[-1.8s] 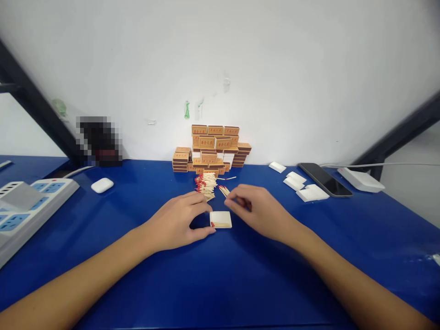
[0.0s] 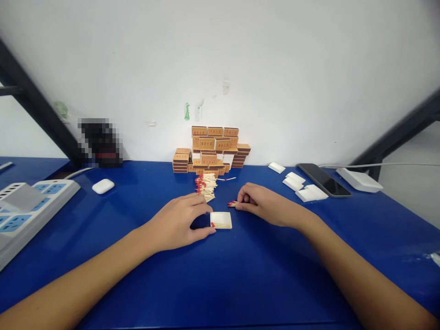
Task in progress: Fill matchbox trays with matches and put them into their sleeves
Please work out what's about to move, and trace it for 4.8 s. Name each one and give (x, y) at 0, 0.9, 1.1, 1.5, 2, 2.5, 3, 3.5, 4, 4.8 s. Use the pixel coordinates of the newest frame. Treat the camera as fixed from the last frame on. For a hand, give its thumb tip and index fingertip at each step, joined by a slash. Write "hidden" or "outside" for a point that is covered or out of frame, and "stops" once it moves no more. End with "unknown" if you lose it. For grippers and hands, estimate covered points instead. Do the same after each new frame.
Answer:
small bunch of red-tipped matches: (235, 204) (222, 218) (222, 219) stops
right hand: (236, 203)/(242, 206) (224, 216)/(227, 219) (225, 220)/(227, 222) (227, 216)/(228, 221) (230, 214)/(231, 220) (232, 217)/(233, 223) (229, 218)/(225, 223) (225, 221)/(227, 223) (224, 220)/(230, 227) (221, 215)/(231, 226)

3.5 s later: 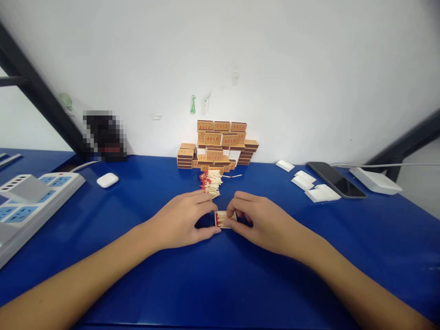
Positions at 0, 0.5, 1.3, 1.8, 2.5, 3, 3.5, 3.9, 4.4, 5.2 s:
single red-tipped match: (236, 176) (236, 176) (236, 176) (236, 176) (228, 178) (229, 180) (232, 188) (232, 190) (217, 215) hidden
right hand: (230, 220)/(232, 222) (229, 219)/(236, 226) (226, 214)/(237, 226) (238, 196)/(239, 201) (231, 176)/(232, 180) (234, 178)/(235, 182) (241, 189)/(241, 194) (236, 189)/(238, 191) (227, 212)/(228, 218) (222, 210)/(228, 216)

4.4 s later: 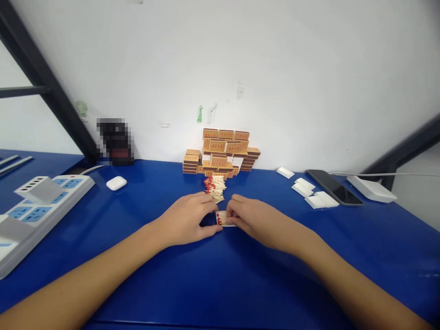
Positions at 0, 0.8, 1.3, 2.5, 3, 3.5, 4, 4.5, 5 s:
white matchbox tray: (225, 218) (225, 218) (225, 229) (224, 219) (223, 221) stops
small bunch of red-tipped matches: hidden hidden (215, 199) (230, 206) (222, 218) hidden hidden hidden hidden
single red-tipped match: hidden hidden hidden hidden hidden hidden (233, 207) (232, 206) (226, 216)
left hand: (221, 227)/(216, 218) (220, 227)/(215, 218) (218, 239)/(210, 228) (218, 229)/(211, 220) stops
right hand: (233, 215)/(233, 221) (227, 213)/(233, 219) (218, 203)/(219, 201) (235, 204)/(238, 208) (228, 215)/(229, 220) (233, 207)/(233, 209) (241, 199)/(241, 206) (240, 203)/(241, 210) (230, 213)/(230, 216)

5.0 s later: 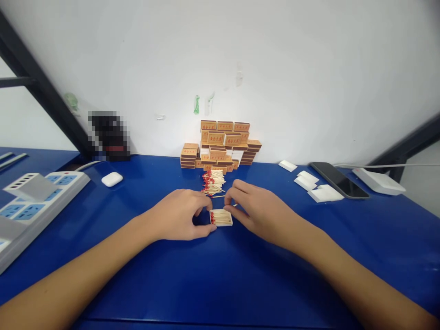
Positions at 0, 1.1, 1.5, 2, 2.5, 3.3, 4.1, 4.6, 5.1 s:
white matchbox tray: (221, 217) (221, 216) (220, 216) (220, 204) (220, 220) (219, 215) (220, 218) (226, 227) (222, 222)
single red-tipped match: (219, 196) (219, 196) (219, 196) (217, 196) (216, 197) (217, 212) hidden hidden hidden
small bunch of red-tipped matches: hidden hidden hidden hidden hidden hidden hidden (213, 193) (224, 199)
left hand: (213, 226)/(208, 217) (214, 226)/(208, 217) (213, 225)/(209, 215) (214, 213)/(209, 204) (213, 229)/(208, 220) (212, 224)/(207, 216) (213, 227)/(206, 218) (217, 237)/(207, 229) (216, 232)/(208, 223)
right hand: (228, 207)/(228, 210) (231, 194)/(230, 197) (226, 197)/(224, 203) (219, 197)/(222, 198) (222, 196)/(222, 197) (224, 209)/(225, 215) (221, 196)/(215, 193) (217, 196)/(217, 197) (227, 199)/(230, 199)

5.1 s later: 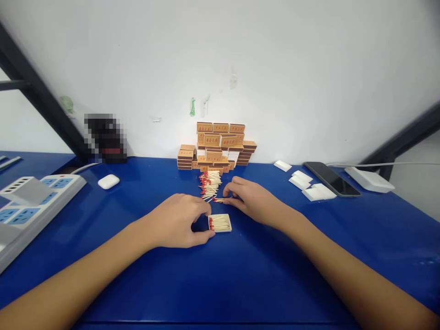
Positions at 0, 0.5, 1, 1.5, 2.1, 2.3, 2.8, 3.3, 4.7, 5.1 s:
small bunch of red-tipped matches: (221, 200) (228, 199) (229, 198) (228, 198) (226, 196) (226, 197) (224, 198) (226, 198) (229, 200) (231, 203)
right hand: (225, 199)/(227, 200) (235, 193)/(238, 198) (245, 199)/(248, 203) (235, 192)/(235, 197) (236, 193)/(236, 198) (234, 194)/(236, 200) (225, 198)/(232, 196) (220, 204)/(228, 195) (228, 200)/(233, 205) (230, 201)/(236, 207)

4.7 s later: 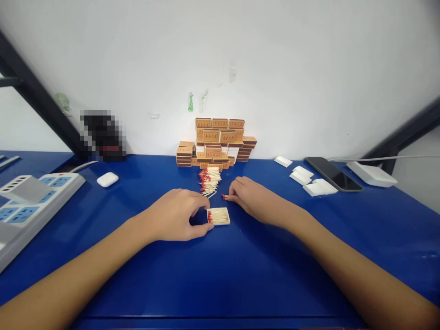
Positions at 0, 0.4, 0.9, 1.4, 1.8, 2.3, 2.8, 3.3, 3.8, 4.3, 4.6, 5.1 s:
white matchbox tray: (218, 216) (218, 216) (218, 215) (218, 216) (217, 216) (218, 216) (218, 221) stops
small bunch of red-tipped matches: (228, 197) (230, 199) (216, 213) (217, 215) (217, 215) (217, 215) hidden hidden hidden hidden hidden hidden
small bunch of red-tipped matches: hidden hidden hidden hidden hidden hidden (208, 194) (210, 193) (211, 194) (210, 195) (211, 197) (226, 193)
left hand: (210, 225)/(204, 218) (211, 225)/(205, 218) (211, 224)/(202, 218) (210, 225)/(202, 218) (210, 225)/(204, 217) (210, 225)/(204, 217) (209, 231)/(203, 222) stops
right hand: (228, 197)/(233, 201) (229, 198)/(236, 204) (222, 208)/(226, 217) (223, 214)/(226, 220) (226, 215)/(229, 220) (225, 213)/(228, 218) (221, 200)/(215, 198) (213, 196)/(210, 194) (212, 196)/(212, 196) (214, 196)/(213, 192) (213, 196)/(217, 197) (232, 194)/(235, 198)

